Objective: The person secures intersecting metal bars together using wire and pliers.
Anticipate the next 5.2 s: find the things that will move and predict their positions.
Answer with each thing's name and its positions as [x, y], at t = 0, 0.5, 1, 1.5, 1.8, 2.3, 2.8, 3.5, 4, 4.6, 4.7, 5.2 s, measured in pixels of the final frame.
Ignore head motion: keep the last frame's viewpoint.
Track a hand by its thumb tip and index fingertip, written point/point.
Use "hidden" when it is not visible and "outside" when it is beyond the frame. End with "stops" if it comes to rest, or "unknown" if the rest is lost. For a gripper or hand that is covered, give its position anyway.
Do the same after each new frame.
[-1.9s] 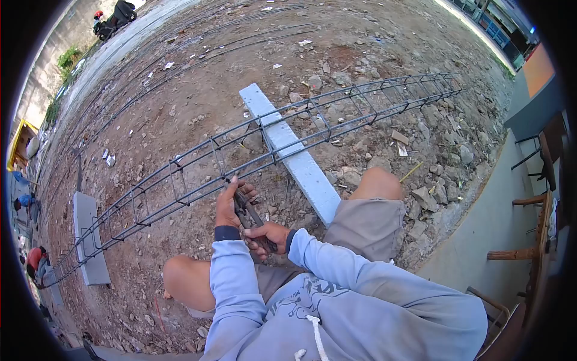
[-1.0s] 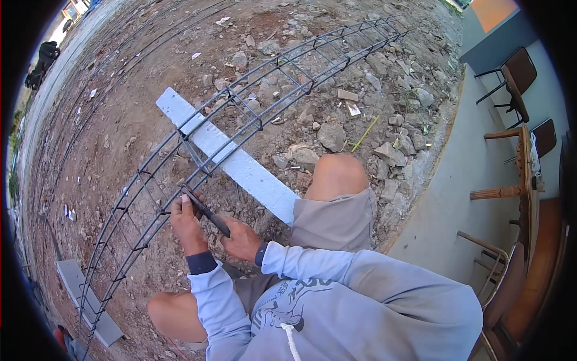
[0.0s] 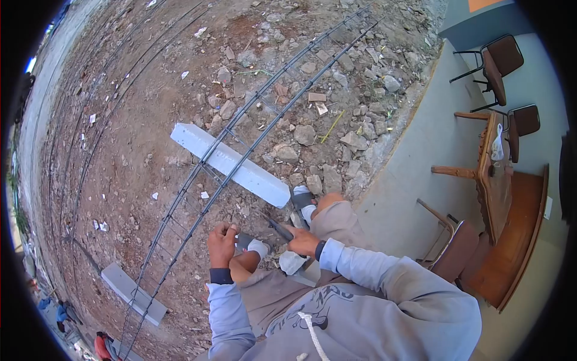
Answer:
dark metal pliers: [280, 230] [399, 199] [470, 159] [454, 35] [447, 26] [436, 16] [434, 31] hidden hidden [406, 27] stops
thin tie wire: [231, 229] [354, 138] [435, 120] outside outside outside outside [379, 18] [382, 17] [382, 26] [383, 26] hidden
left hand: [233, 226]/[234, 229] [365, 139]/[354, 138] [440, 98]/[435, 105] outside outside outside outside [376, 11]/[375, 12] [375, 18]/[370, 22] [379, 19]/[374, 25] [380, 20]/[375, 24] [382, 20]/[377, 21]
right hand: [289, 248]/[282, 227] [389, 231]/[381, 210] [455, 184]/[447, 163] [453, 55]/[446, 51] [446, 39]/[440, 39] [437, 25]/[435, 26] [437, 34]/[436, 36] [390, 12]/[386, 11] [389, 14]/[387, 16] [388, 31]/[386, 32] [388, 29]/[386, 30] [379, 23]/[377, 24]

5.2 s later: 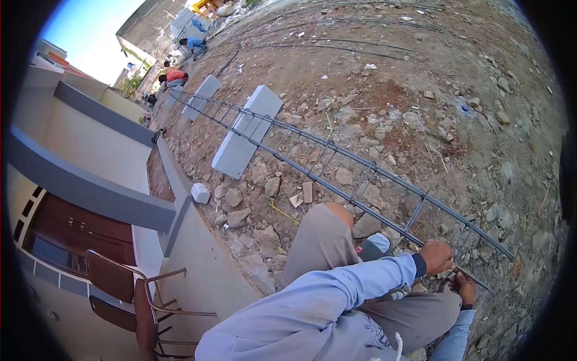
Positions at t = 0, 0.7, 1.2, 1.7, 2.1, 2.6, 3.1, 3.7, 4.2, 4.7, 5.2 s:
left hand: [451, 267]/[446, 259] [448, 263]/[443, 261] [442, 261]/[440, 260] [436, 255]/[436, 252] [446, 262]/[446, 257] [449, 261]/[448, 256] [450, 259]/[453, 250] [449, 260]/[454, 248] [448, 253]/[447, 250] [445, 253]/[450, 252] [445, 256]/[451, 257]
right hand: [460, 274]/[457, 272] [461, 272]/[459, 270] [463, 272]/[461, 268] [466, 269]/[466, 264] [462, 268]/[462, 263] [449, 272]/[450, 264] [453, 270]/[454, 261] [451, 271]/[452, 265] [449, 280]/[449, 274] [449, 274]/[449, 267] [451, 271]/[447, 272]

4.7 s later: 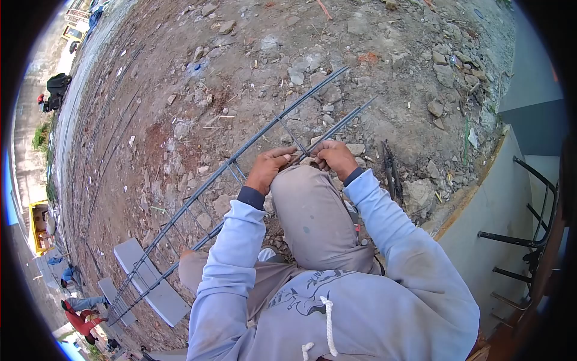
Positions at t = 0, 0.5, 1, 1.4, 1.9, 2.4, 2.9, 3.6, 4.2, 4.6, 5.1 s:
left hand: [289, 159]/[294, 150] [290, 161]/[298, 152] [293, 163]/[303, 158] [299, 152]/[301, 155] [304, 150]/[302, 158] stops
right hand: [321, 155]/[313, 154] [315, 154]/[317, 157] [306, 156]/[318, 159] [316, 158]/[321, 159] [315, 151]/[312, 158] [317, 160]/[314, 157] [310, 161]/[312, 159] [315, 155]/[319, 154] [308, 149]/[313, 154] [383, 177]/[396, 168] [387, 181]/[404, 173]

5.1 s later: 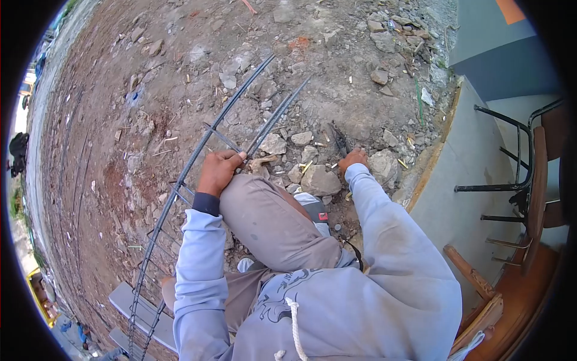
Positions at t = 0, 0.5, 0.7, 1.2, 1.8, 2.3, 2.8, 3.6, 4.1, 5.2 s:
dark metal pliers: [342, 144] [329, 154] [297, 166] [287, 162] [285, 160] [284, 160] [299, 166] [315, 166] [304, 165] [311, 163]
thin tie wire: [245, 157] [245, 156] [245, 155] [249, 158] [248, 157] [247, 156] [252, 157] [260, 159] [242, 160] [239, 165]
left hand: [242, 155]/[240, 163] [242, 154]/[239, 163] [242, 154]/[239, 162] [241, 155]/[240, 163] [243, 155]/[241, 159] [245, 154]/[242, 157] [243, 161]/[232, 141] [305, 179]/[304, 170] [292, 164]/[293, 140] [290, 177]/[291, 149]
right hand: [344, 162]/[360, 150] [331, 163]/[323, 160] [314, 187]/[303, 171] [320, 181]/[293, 160] [318, 173]/[291, 154] [313, 171]/[295, 151] [307, 172]/[308, 173] [331, 182]/[326, 169] [304, 166]/[306, 173] [301, 185]/[308, 157]

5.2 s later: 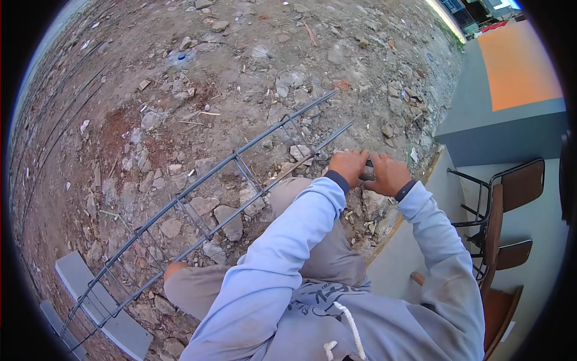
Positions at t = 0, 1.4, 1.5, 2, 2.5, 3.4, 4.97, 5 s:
dark metal pliers: [364, 170] [352, 173] [356, 172] [348, 170] [359, 175] [335, 176] [308, 177] [308, 177]
thin tie wire: [314, 154] [318, 156] [318, 155] [317, 156] [330, 157] [316, 157] [303, 156] [303, 156]
left hand: [353, 174]/[362, 154] [341, 178]/[351, 166] [342, 176]/[352, 165] [349, 178]/[345, 172] [351, 181]/[356, 166] [316, 176]/[318, 157] [261, 193]/[252, 193] [261, 193]/[252, 193]
right hand: [368, 178]/[375, 162] [350, 188]/[357, 173] [356, 183]/[362, 170] [352, 180]/[353, 175] [347, 187]/[351, 191] [339, 193]/[333, 198] [357, 144]/[354, 138] [360, 144]/[357, 138]

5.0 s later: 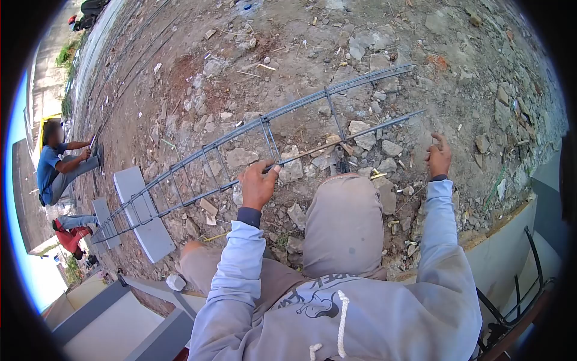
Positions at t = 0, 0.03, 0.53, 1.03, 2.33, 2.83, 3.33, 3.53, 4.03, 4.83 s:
thin tie wire: hidden hidden [530, 178] hidden [355, 106] [332, 91] [324, 85] [321, 79] [319, 86] hidden
left hand: [276, 169]/[270, 165] [276, 169]/[270, 165] [276, 170]/[273, 164] [274, 168]/[271, 162] [325, 92]/[318, 94] [322, 80]/[320, 89] [316, 80]/[322, 77] [314, 76]/[320, 72] [313, 66]/[322, 78] [323, 98]/[317, 93]
right hand: [432, 146]/[433, 136] [436, 148]/[436, 139] [530, 183]/[533, 171] unknown

